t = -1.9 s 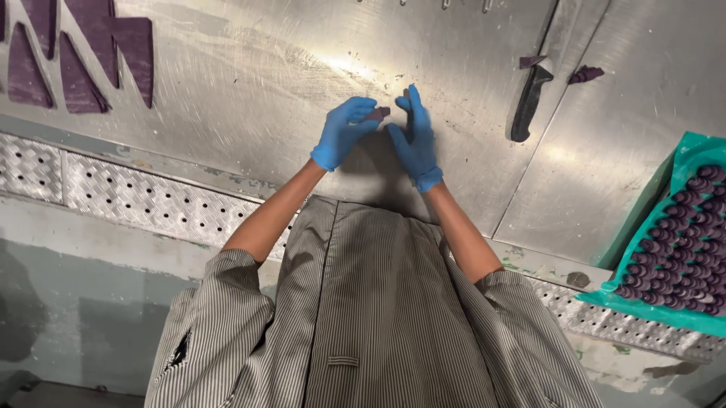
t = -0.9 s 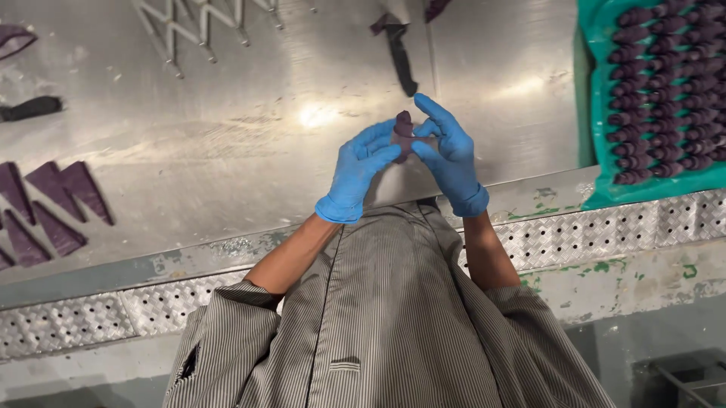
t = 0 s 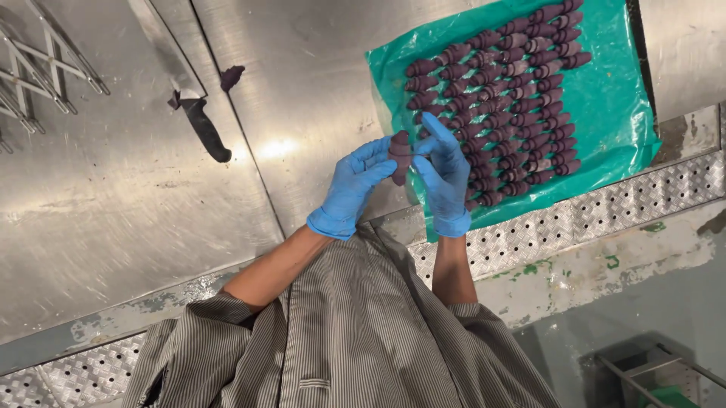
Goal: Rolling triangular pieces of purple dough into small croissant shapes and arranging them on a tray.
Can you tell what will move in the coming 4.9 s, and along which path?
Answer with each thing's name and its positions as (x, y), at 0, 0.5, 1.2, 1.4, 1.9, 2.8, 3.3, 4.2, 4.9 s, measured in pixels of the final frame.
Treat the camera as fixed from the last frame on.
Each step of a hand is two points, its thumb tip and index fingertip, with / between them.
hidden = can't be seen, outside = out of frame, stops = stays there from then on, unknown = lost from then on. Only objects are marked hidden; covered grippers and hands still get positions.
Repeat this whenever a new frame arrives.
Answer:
purple dough piece: (400, 156) (415, 157) (455, 145) (531, 113) (522, 115) hidden hidden hidden hidden
purple dough piece: hidden hidden hidden hidden hidden hidden (97, 181) (205, 240) (213, 239)
purple dough piece: hidden hidden hidden hidden hidden hidden (95, 181) (253, 215) (260, 214)
left hand: (389, 165)/(392, 140) (405, 169)/(408, 141) (363, 169)/(357, 148) (305, 187)/(304, 171) (271, 203)/(275, 191) (187, 228)/(176, 216) (151, 186)/(137, 158) (276, 223)/(262, 213) (269, 220)/(271, 206)
right hand: (413, 162)/(429, 121) (425, 161)/(437, 119) (454, 155)/(457, 146) (520, 122)/(533, 106) (522, 134)/(525, 122) (411, 189)/(409, 190) (381, 201)/(378, 185) (260, 223)/(267, 195) (271, 221)/(271, 193)

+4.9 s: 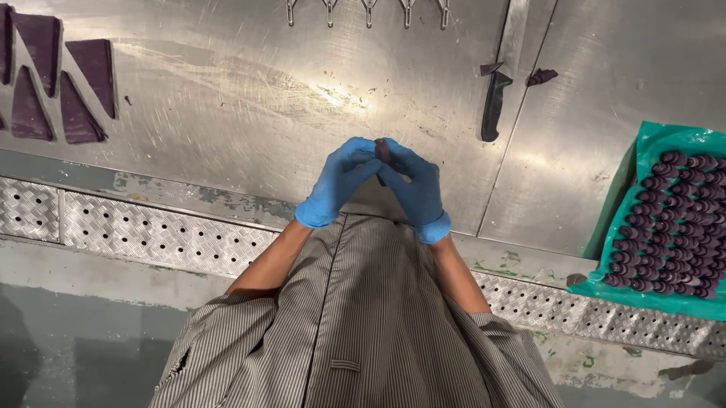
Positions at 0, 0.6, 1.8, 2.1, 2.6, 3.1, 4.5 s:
purple dough piece: (382, 154) (386, 157) (363, 165) (367, 160) (370, 151) (370, 137) (389, 155)
purple dough piece: (382, 154) (393, 159) (455, 155) stops
left hand: (376, 165)/(381, 153) (381, 158)/(378, 144) (355, 172)/(353, 160) (359, 188)/(352, 179) (389, 211)/(377, 170) (393, 213)/(380, 174) (379, 185)/(375, 180)
right hand: (379, 166)/(384, 141) (405, 158)/(393, 160) (379, 141)/(361, 143) (370, 139)/(361, 135) (368, 137)/(362, 135) (371, 84)/(363, 87) (399, 185)/(399, 177)

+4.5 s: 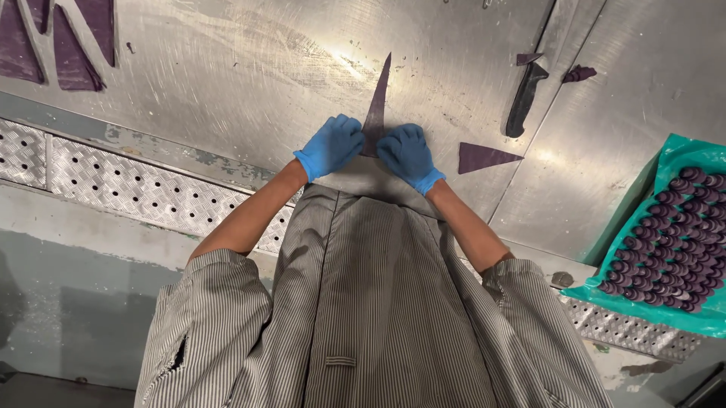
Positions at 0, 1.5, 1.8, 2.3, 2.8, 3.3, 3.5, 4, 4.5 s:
purple dough piece: (375, 117) (374, 121) (374, 119) (374, 117) (375, 117) (377, 124) (376, 126) (376, 131) (378, 134)
left hand: (359, 149)/(355, 142) (366, 145)/(363, 132) (362, 153)/(362, 145) (363, 148)/(364, 139) (367, 150)/(367, 137) (369, 152)/(371, 136) stops

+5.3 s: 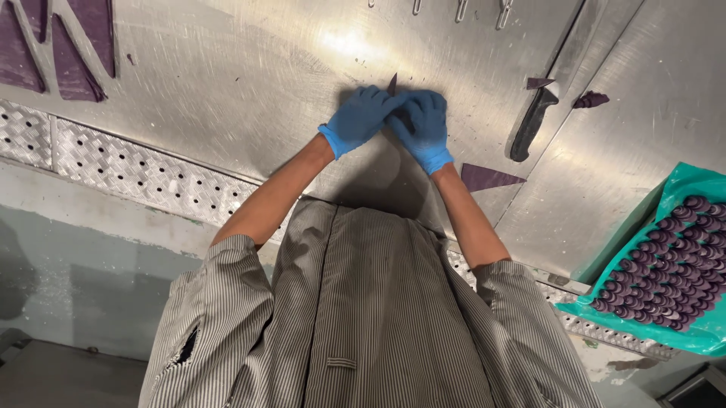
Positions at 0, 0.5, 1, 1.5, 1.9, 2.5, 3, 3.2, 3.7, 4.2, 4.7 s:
purple dough piece: (392, 97) (409, 78) (441, 103) (452, 114) (460, 116) (463, 129) (483, 154) (474, 162) (586, 152) (589, 135) hidden
purple dough piece: (485, 178) (485, 178) (485, 178) (485, 178) (485, 178) (485, 178) (485, 178) (485, 178) (485, 178) (292, 39) outside
left hand: (385, 120)/(405, 93) (391, 81)/(411, 71) (430, 127)/(443, 102) (444, 130)/(454, 89) (451, 139)/(465, 96) (447, 142)/(463, 114) (478, 147)/(493, 124) (454, 148)/(460, 105) outside (100, 19)/outside outside
right hand: (390, 121)/(398, 107) (419, 96)/(438, 39) (444, 123)/(480, 61) (462, 130)/(503, 73) (467, 132)/(518, 79) (474, 149)/(521, 105) (482, 166)/(504, 128) (475, 173)/(485, 141) (579, 157)/(597, 147) (579, 154)/(583, 143) (597, 155)/(633, 151)

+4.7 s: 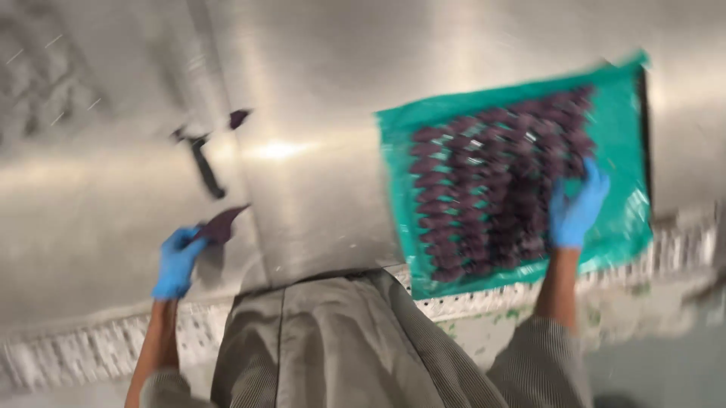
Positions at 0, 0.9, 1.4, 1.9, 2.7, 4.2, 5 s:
purple dough piece: (219, 227) (321, 210) (330, 207) (329, 195) stops
left hand: (204, 238)/(203, 236) (315, 235)/(307, 223) (310, 241)/(300, 236) (342, 259)/(325, 223) (341, 265)/(327, 229) (309, 224)/(303, 212) (317, 233)/(312, 228)
right hand: (559, 182)/(584, 165) (307, 197)/(300, 192) (313, 193)/(308, 189) (313, 179)/(309, 177) (301, 128)/(297, 129) (332, 220)/(331, 214) (325, 231)/(330, 222)

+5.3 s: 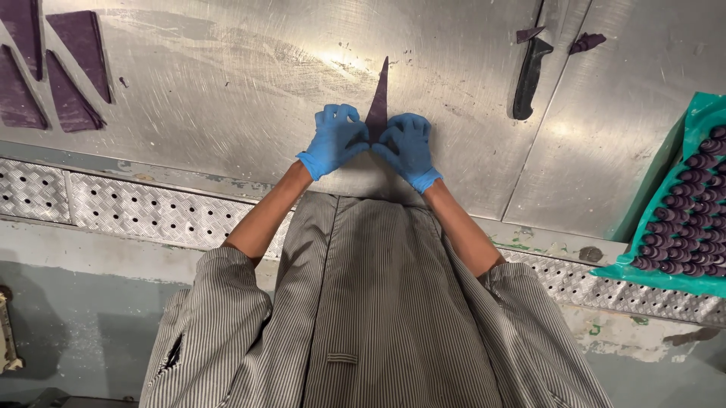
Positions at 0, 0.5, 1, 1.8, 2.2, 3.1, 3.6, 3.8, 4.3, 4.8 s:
purple dough piece: (378, 116) (378, 115) (376, 116) (379, 116) (378, 116) (377, 115) (375, 115) (377, 106) (369, 138) (323, 214)
left hand: (366, 147)/(365, 138) (365, 143)/(364, 134) (364, 147)/(363, 141) (368, 145)/(368, 132) (369, 142)/(369, 129) (371, 141)/(374, 120) (370, 135)/(373, 119) (370, 127)/(388, 108) (354, 141)/(367, 131) (309, 228)/(328, 205)
right hand: (374, 148)/(384, 141) (375, 150)/(378, 143) (376, 147)/(378, 136) (375, 144)/(377, 131) (375, 143)/(378, 129) (376, 137)/(377, 121) (376, 134)/(381, 118) (375, 126)/(385, 113) (374, 150)/(388, 110) (327, 232)/(350, 189)

